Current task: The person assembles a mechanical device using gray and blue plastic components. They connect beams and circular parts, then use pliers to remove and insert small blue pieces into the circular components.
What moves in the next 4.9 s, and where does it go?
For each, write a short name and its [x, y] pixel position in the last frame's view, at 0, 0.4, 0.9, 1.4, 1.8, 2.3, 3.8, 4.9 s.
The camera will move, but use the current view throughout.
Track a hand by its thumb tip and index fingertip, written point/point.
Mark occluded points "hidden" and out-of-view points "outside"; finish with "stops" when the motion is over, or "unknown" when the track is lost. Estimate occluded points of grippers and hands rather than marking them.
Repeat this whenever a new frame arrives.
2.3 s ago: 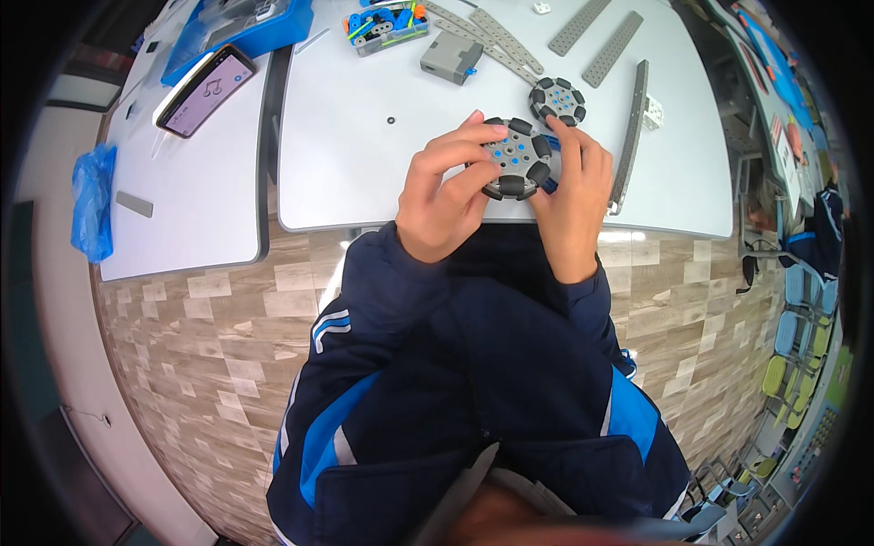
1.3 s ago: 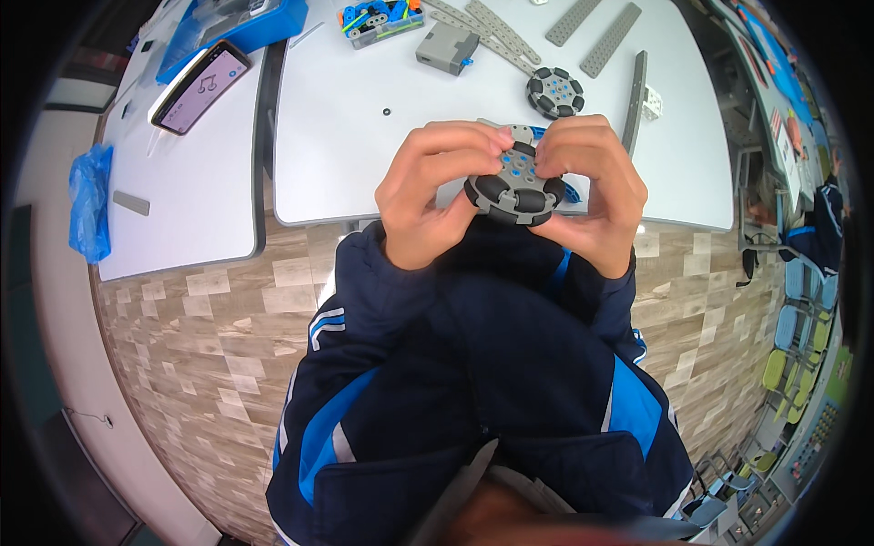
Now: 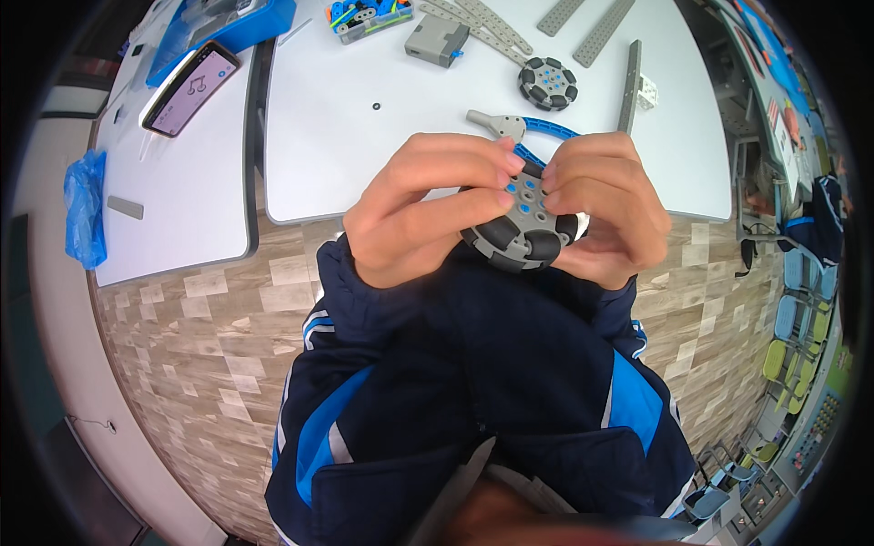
gray omni wheel with black rollers: [520, 218] [516, 208] [482, 145] [498, 136] [504, 137] [516, 258] [532, 159] [507, 165]
small round blue hub: hidden hidden [481, 144] [498, 136] [504, 141] hidden hidden hidden
left hand: [495, 196]/[501, 191] [495, 194]/[495, 169] [468, 110]/[472, 121] [478, 118]/[476, 127] [482, 134]/[480, 120] [494, 349]/[493, 214] [517, 174]/[511, 133] [503, 176]/[493, 126]
right hand: [518, 238]/[548, 190] [513, 220]/[546, 174] [505, 152]/[493, 141] [511, 136]/[508, 125] [516, 156]/[532, 118] [528, 262]/[551, 218] [560, 143]/[548, 93] [524, 177]/[525, 130]

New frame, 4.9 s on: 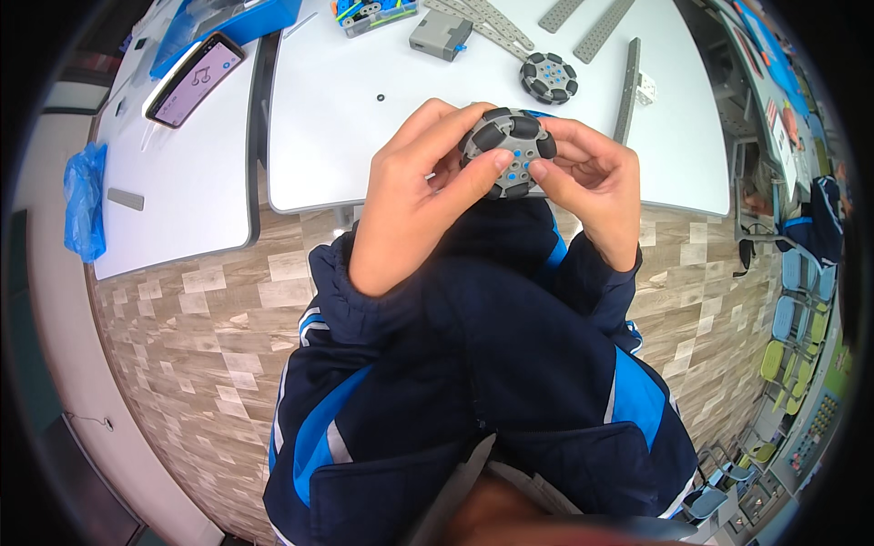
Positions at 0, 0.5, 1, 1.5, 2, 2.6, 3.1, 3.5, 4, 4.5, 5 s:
gray omni wheel with black rollers: [509, 153] [498, 140] [507, 151] [515, 152] [515, 132] [471, 143] [466, 146] [457, 155] [465, 166] [486, 208] [469, 184]
left hand: [506, 163]/[496, 115] [494, 153]/[485, 107] [497, 165]/[492, 124] [501, 171]/[497, 124] [494, 148]/[487, 83] [415, 121]/[468, 78] [428, 129]/[473, 103] [480, 151]/[478, 115] [494, 172]/[490, 125] [524, 226]/[533, 187] [516, 201]/[502, 142]
right hand: [527, 166]/[527, 121] [512, 152]/[515, 111] [528, 161]/[527, 115] [533, 166]/[539, 116] [530, 163]/[544, 119] [500, 155]/[499, 131] [478, 161]/[485, 135] [467, 170]/[474, 138] [475, 179]/[479, 152] [482, 208]/[469, 175] [475, 179]/[477, 155]

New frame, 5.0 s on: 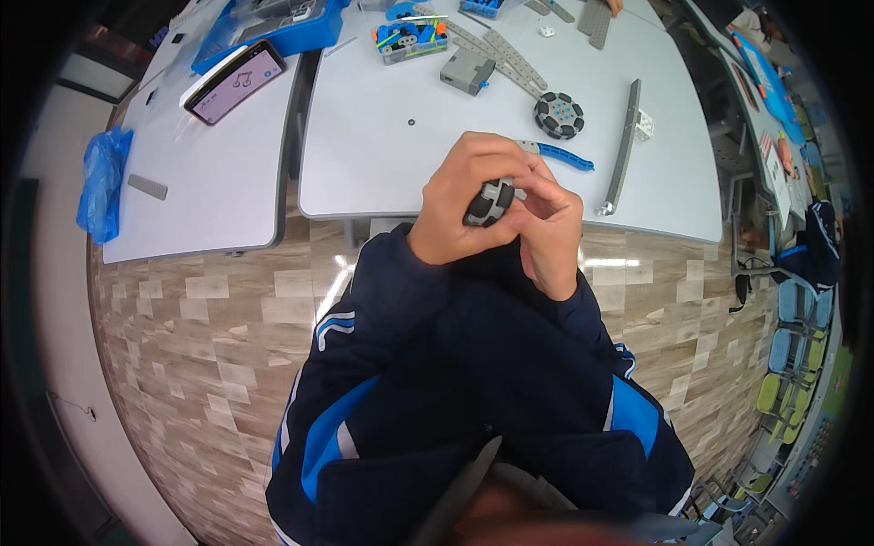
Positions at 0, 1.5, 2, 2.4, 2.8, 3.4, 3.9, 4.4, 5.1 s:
gray omni wheel with black rollers: [489, 202] [488, 185] [494, 177] [499, 172] [511, 189] [500, 190] [505, 199] [508, 202] [504, 189]
gray pliers with blue handles: [541, 150] [595, 175] [571, 163] [589, 151] [604, 180] [614, 184] [599, 167] [602, 173] [603, 177]
small round blue hub: hidden [482, 184] [492, 177] [497, 171] [510, 189] [494, 191] [504, 203] [510, 206] [506, 190]
left hand: [530, 217]/[520, 167] [455, 136]/[507, 140] [470, 145]/[504, 137] [454, 140]/[497, 125] [469, 145]/[507, 139] [475, 143]/[524, 137] [505, 166]/[528, 159] [512, 184]/[537, 159] [493, 164]/[513, 148]
right hand: [493, 199]/[496, 179] [614, 145]/[606, 143] [577, 134]/[582, 133] [610, 117]/[605, 114] [627, 152]/[624, 143] [632, 153]/[632, 150] [615, 135]/[600, 140] [616, 147]/[601, 149] [628, 154]/[594, 154]

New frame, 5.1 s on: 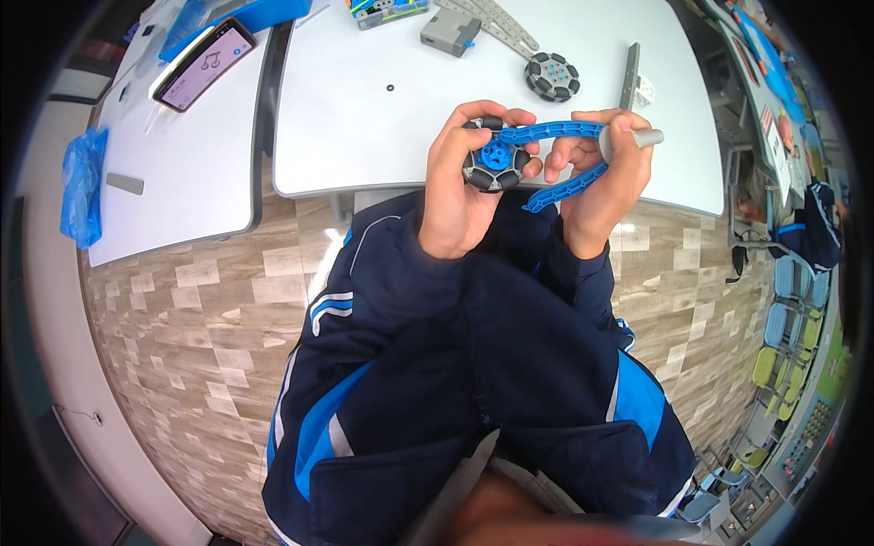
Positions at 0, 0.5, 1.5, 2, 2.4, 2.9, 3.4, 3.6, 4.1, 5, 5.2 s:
gray omni wheel with black rollers: [493, 154] [451, 122] [447, 125] [440, 122] [433, 122] [514, 146] [339, 119] [369, 104] [383, 115] [404, 110] [425, 101]
gray pliers with blue handles: [604, 142] [565, 104] [491, 116] stops
small round blue hub: [496, 156] [451, 121] [449, 125] [503, 59] [487, 76] stops
left hand: [479, 128]/[502, 110] [423, 90]/[451, 78] [423, 93]/[455, 86] [407, 90]/[448, 82] [399, 92]/[438, 80] [522, 144]/[517, 119] [301, 103]/[321, 86] [333, 89]/[357, 75] [342, 88]/[384, 75] [386, 94]/[406, 57] [405, 96]/[417, 60]
right hand: [630, 118]/[592, 117] [579, 82]/[589, 73] [465, 132]/[462, 114] [512, 67]/[519, 55] [506, 74]/[497, 61] [501, 111]/[453, 87] [428, 56]/[414, 69] outside outside [479, 84]/[482, 61] [447, 117]/[451, 87]

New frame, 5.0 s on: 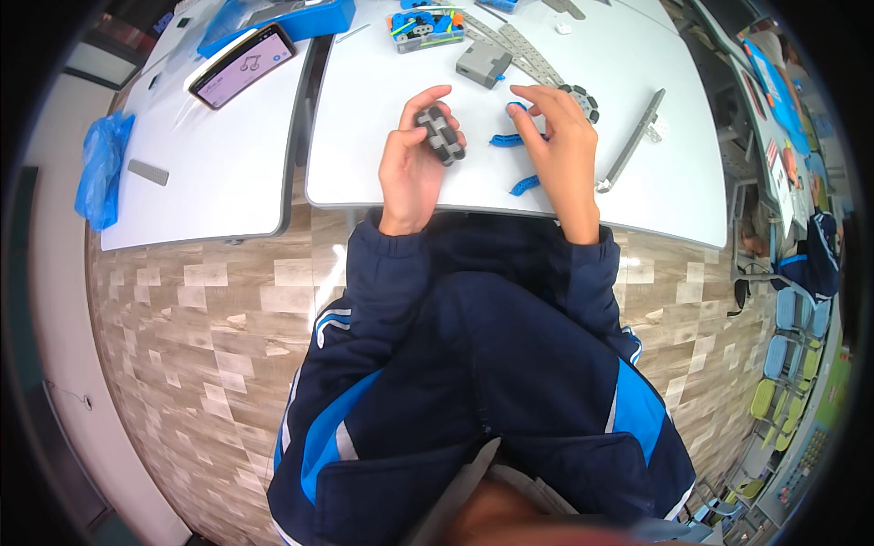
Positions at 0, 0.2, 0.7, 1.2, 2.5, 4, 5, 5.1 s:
gray omni wheel with black rollers: [440, 135] [459, 128] [480, 132] [491, 136] [447, 131] [429, 137] [469, 148] [468, 149]
gray pliers with blue handles: [516, 146] [516, 146] [516, 146] [516, 146] [539, 155] [464, 182] [487, 201] [484, 200]
tiny blue connector pin: hidden hidden hidden hidden hidden [422, 132] [458, 145] hidden
left hand: [425, 119]/[445, 85] [442, 122]/[454, 88] [477, 136]/[474, 102] [487, 143]/[481, 107] [412, 109]/[472, 108] [380, 118]/[462, 120] [427, 117]/[489, 105] [429, 117]/[491, 107]
right hand: [509, 117]/[513, 95] [478, 145]/[483, 118] [495, 141]/[493, 122] [501, 143]/[504, 125] [558, 177]/[535, 136] [467, 273]/[479, 190] [498, 202]/[471, 212] [495, 199]/[470, 215]

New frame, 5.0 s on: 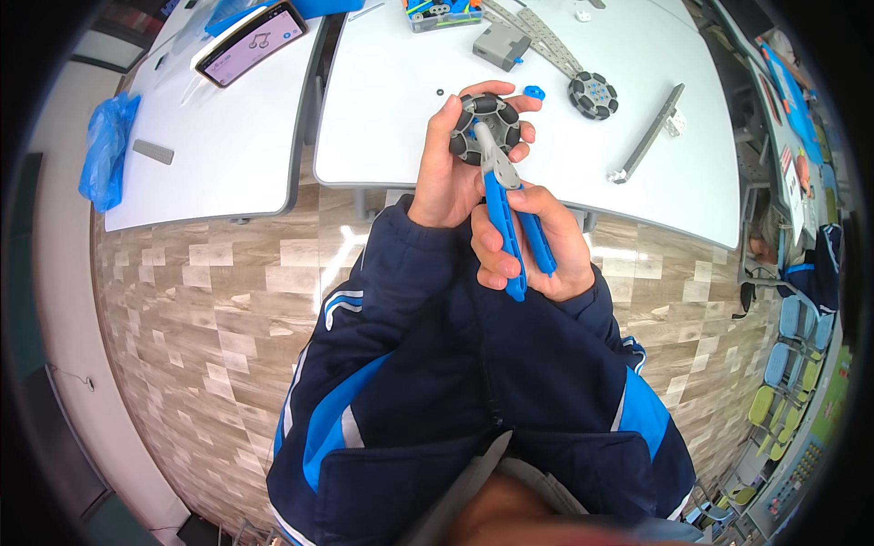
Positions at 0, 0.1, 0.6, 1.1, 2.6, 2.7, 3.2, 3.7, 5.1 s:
gray omni wheel with black rollers: [485, 130] [484, 130] [470, 133] [464, 127] [452, 129] [453, 123] [432, 113] stops
gray pliers with blue handles: [503, 184] [499, 183] [490, 186] [484, 185] [495, 187] [496, 184] [562, 86] outside outside
tiny blue connector pin: [474, 126] hidden hidden hidden hidden [472, 127] [538, 28] hidden hidden
left hand: [442, 96]/[507, 87] [444, 96]/[509, 89] [434, 94]/[490, 100] [430, 90]/[491, 98] [433, 74]/[465, 93] [424, 77]/[467, 92] [410, 87]/[442, 83] stops
right hand: [514, 186]/[485, 196] [510, 183]/[484, 198] [491, 177]/[482, 210] [490, 173]/[470, 205] [486, 185]/[483, 219] [488, 180]/[485, 213] [559, 62]/[548, 86] outside outside

